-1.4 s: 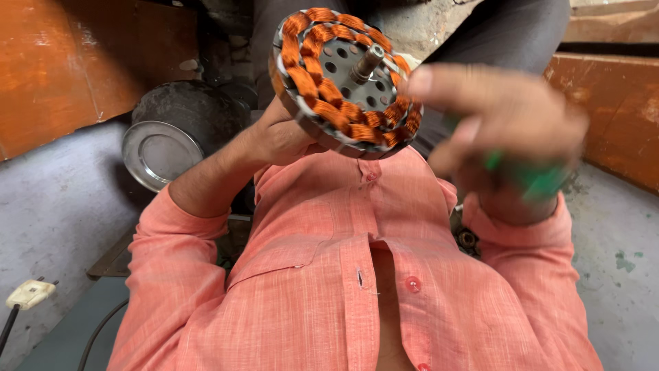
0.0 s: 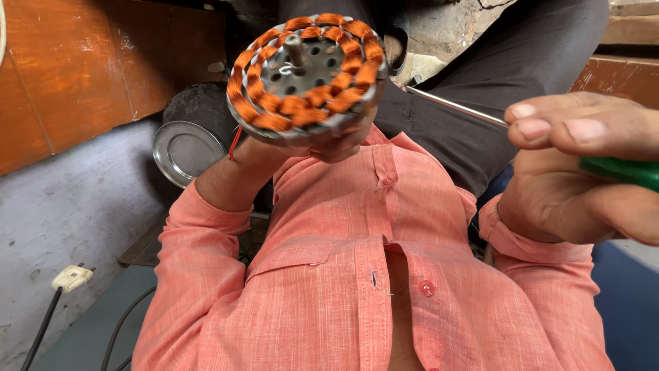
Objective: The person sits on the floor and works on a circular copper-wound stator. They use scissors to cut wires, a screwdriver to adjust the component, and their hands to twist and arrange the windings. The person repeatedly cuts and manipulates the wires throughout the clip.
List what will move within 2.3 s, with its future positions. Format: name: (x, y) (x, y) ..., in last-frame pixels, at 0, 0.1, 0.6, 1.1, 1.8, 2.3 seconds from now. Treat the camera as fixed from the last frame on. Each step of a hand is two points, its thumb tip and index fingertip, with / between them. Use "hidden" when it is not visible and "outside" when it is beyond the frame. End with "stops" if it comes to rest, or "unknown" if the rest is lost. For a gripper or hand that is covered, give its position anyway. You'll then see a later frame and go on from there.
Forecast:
round copper-wound stator: (307, 78) (323, 81) (356, 81) (341, 94) (344, 80) (379, 61)
green-handled screwdriver: (582, 157) (587, 157) (469, 175) (545, 163) (496, 187) (439, 120)
left hand: (340, 122)/(356, 103) (346, 113)/(358, 90) (348, 135)/(353, 122) (346, 112)/(354, 93) (349, 104)/(369, 132) (403, 102)/(406, 118)
right hand: (642, 226)/(579, 159) (649, 232)/(587, 160) (449, 225)/(503, 176) (599, 231)/(547, 143) (435, 165)/(476, 122) (393, 104)/(426, 56)

